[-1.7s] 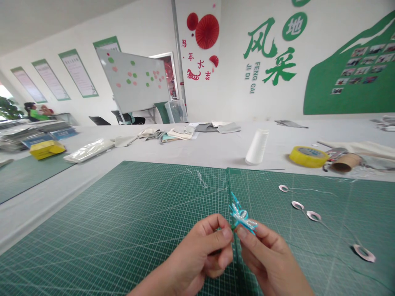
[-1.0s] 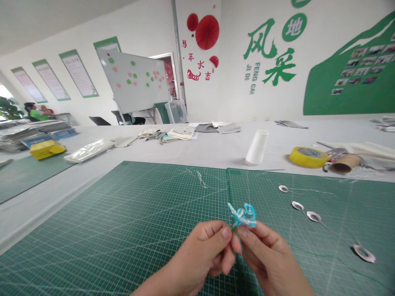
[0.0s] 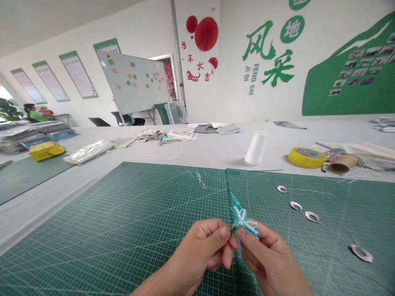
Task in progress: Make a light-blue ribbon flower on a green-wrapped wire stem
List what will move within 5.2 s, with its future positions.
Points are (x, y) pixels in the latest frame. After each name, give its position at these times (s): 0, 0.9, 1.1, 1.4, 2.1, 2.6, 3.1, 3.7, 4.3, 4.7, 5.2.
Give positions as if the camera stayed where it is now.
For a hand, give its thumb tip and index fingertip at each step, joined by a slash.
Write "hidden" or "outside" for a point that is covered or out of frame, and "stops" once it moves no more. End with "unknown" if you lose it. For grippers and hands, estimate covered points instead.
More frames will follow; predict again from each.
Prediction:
left hand: (231, 226)/(236, 248) (234, 229)/(237, 249) (231, 226)/(239, 251) (231, 226)/(232, 245) (238, 240)/(242, 262) (231, 226)/(230, 243) (230, 225)/(233, 243) (233, 235)/(231, 251) (236, 237)/(224, 239) (236, 237)/(230, 250) (237, 238)/(228, 241)

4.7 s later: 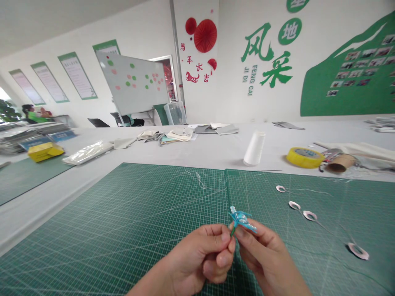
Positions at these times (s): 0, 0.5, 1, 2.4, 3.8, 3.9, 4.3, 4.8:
left hand: (235, 236)/(229, 248) (236, 237)/(227, 240) (231, 228)/(232, 249) (231, 232)/(232, 247) (233, 232)/(229, 245) (233, 231)/(231, 246) (237, 237)/(231, 242) (232, 230)/(231, 242)

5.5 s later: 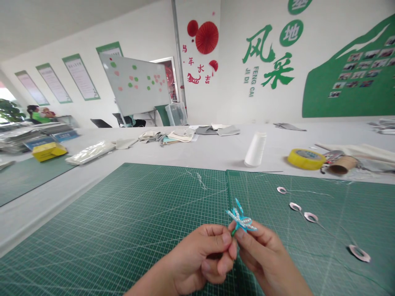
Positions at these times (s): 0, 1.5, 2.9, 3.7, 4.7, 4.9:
light-blue beaded flower on green stem: (240, 221) (242, 212) stops
left hand: (232, 233)/(232, 253) (237, 237)/(227, 236) (231, 227)/(228, 240) (234, 233)/(225, 238) (235, 230)/(234, 245) (234, 228)/(238, 249)
right hand: (234, 230)/(229, 234) (237, 219)/(233, 225) (239, 220)/(233, 221) (237, 221)/(238, 233) (237, 222)/(234, 232) (236, 224)/(233, 229)

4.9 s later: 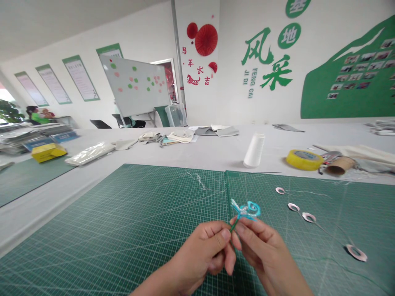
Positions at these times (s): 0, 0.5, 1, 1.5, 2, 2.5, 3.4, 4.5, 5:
left hand: (233, 228)/(237, 249) (233, 231)/(239, 253) (232, 227)/(226, 238) (231, 226)/(230, 241) (232, 227)/(228, 239) (231, 231)/(229, 248) (232, 232)/(230, 247) (235, 232)/(226, 239) (231, 243)/(229, 253)

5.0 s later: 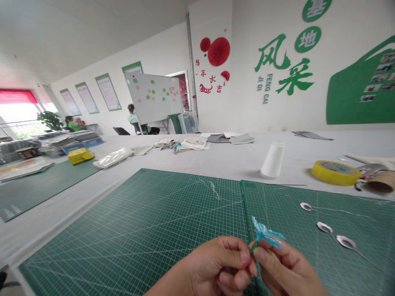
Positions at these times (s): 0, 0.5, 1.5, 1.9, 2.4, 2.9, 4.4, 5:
left hand: (253, 259)/(251, 269) (256, 254)/(252, 257) (257, 249)/(251, 256) (252, 243)/(249, 256) (252, 243)/(248, 254) (251, 243)/(247, 253) (251, 238)/(246, 254) (251, 240)/(250, 258)

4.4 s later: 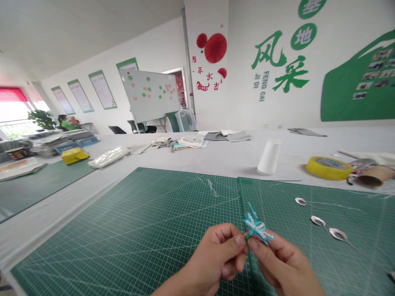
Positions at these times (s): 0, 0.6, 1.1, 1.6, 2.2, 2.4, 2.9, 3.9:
left hand: (246, 234)/(242, 250) (247, 236)/(245, 254) (246, 234)/(240, 242) (248, 239)/(243, 248) (249, 241)/(244, 252) (248, 240)/(244, 252) (252, 243)/(252, 256) (245, 235)/(240, 243)

